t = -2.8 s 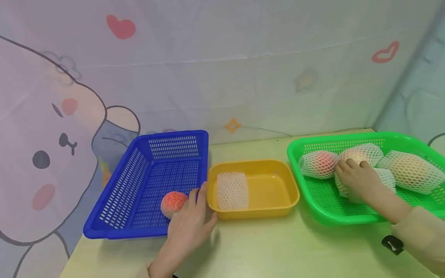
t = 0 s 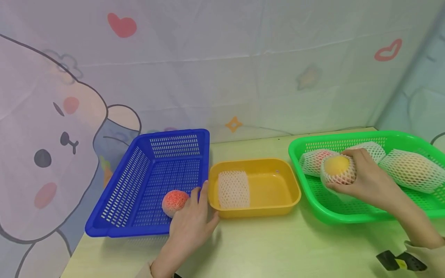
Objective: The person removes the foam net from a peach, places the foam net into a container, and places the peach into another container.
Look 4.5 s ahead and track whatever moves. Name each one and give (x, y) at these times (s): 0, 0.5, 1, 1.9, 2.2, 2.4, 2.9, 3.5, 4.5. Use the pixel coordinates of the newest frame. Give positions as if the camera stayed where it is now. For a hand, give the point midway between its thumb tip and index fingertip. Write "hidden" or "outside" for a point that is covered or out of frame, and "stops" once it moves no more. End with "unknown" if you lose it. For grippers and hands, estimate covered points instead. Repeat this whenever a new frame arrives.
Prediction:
yellow-red peach: (339, 171) (336, 168) (336, 164) (327, 161) (327, 159) (326, 159) (319, 161) (310, 165) (297, 170)
white foam net: (340, 179) (336, 176) (332, 171) (322, 168) (323, 167) (321, 166) (314, 167) (305, 172) (293, 176)
right hand: (327, 169) (324, 165) (325, 159) (319, 154) (320, 153) (318, 153) (311, 154) (303, 157) (295, 159)

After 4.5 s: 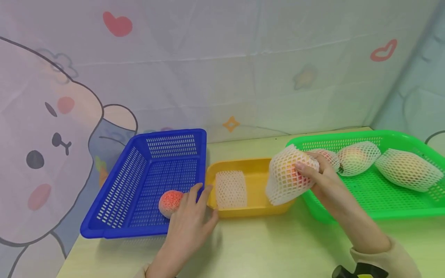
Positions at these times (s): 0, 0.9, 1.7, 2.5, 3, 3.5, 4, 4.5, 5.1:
yellow-red peach: (293, 170) (285, 169) (271, 178) (265, 181) (264, 182) (260, 186) (257, 189) (255, 189) (253, 192)
white foam net: (290, 175) (281, 173) (267, 182) (261, 184) (260, 185) (258, 189) stops
left hand: (214, 193) (230, 196) (243, 200) (242, 196) (243, 193) (243, 193) (242, 195) (240, 194) (237, 194)
right hand: (292, 159) (283, 155) (270, 163) (266, 167) (265, 167) (262, 170) (259, 172) stops

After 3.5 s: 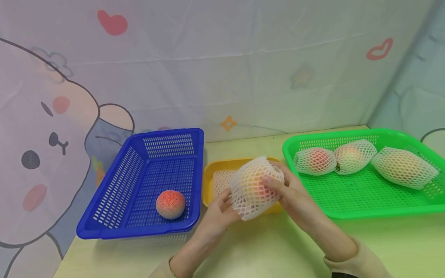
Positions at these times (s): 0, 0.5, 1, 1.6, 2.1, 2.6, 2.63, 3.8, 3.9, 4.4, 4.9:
yellow-red peach: (257, 185) (254, 188) (252, 188) (250, 191) (248, 193) (247, 195) (247, 195) (241, 192) (241, 192) (238, 190) (234, 187)
left hand: (240, 192) (239, 194) (237, 194) (235, 193) (235, 193) (236, 193) (236, 193) (233, 188) (231, 188) (228, 184) (226, 182)

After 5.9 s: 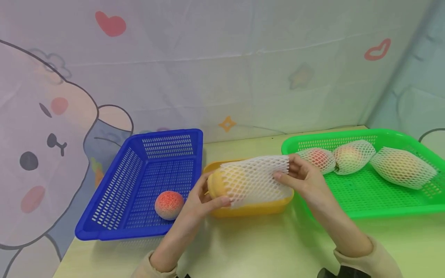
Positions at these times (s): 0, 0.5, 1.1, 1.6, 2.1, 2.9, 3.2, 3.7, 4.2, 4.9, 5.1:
yellow-red peach: (227, 185) (221, 182) (205, 182) (192, 185) (184, 186) (161, 181) (147, 183) (139, 193) (138, 202) (141, 207) (141, 208)
white foam net: (255, 181) (258, 178) (264, 170) (258, 170) (255, 170) (252, 173) (250, 174) (250, 175) (252, 178) stops
left hand: (224, 181) (220, 178) (203, 178) (192, 181) (184, 180) (162, 177) (151, 179) (142, 189) (143, 193) (145, 199) (146, 200)
right hand: (269, 168) (272, 167) (278, 164) (270, 172) (264, 177) (259, 181) (256, 180) (254, 183) (243, 188) (244, 192) (244, 194)

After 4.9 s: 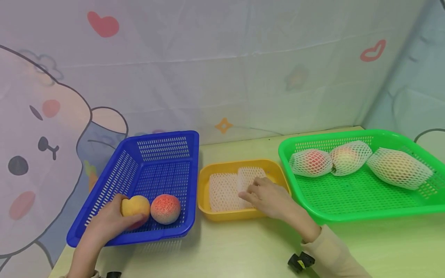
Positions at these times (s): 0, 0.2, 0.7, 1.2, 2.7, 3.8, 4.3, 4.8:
yellow-red peach: (136, 211) (136, 212) (137, 213) (135, 212) (136, 199) stops
left hand: (140, 202) (141, 204) (141, 204) (142, 201) (141, 193) (161, 190) (171, 188) (182, 188)
right hand: (241, 195) (241, 196) (241, 196) (241, 194) (248, 181) (256, 176) (263, 174) (272, 173)

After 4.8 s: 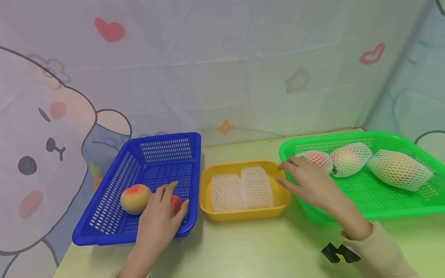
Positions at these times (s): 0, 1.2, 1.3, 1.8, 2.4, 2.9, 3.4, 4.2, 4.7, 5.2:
left hand: (184, 188) (204, 192) stops
right hand: (273, 173) (297, 177) (298, 176) (300, 165) (299, 164) (298, 164) (298, 163) (297, 165) stops

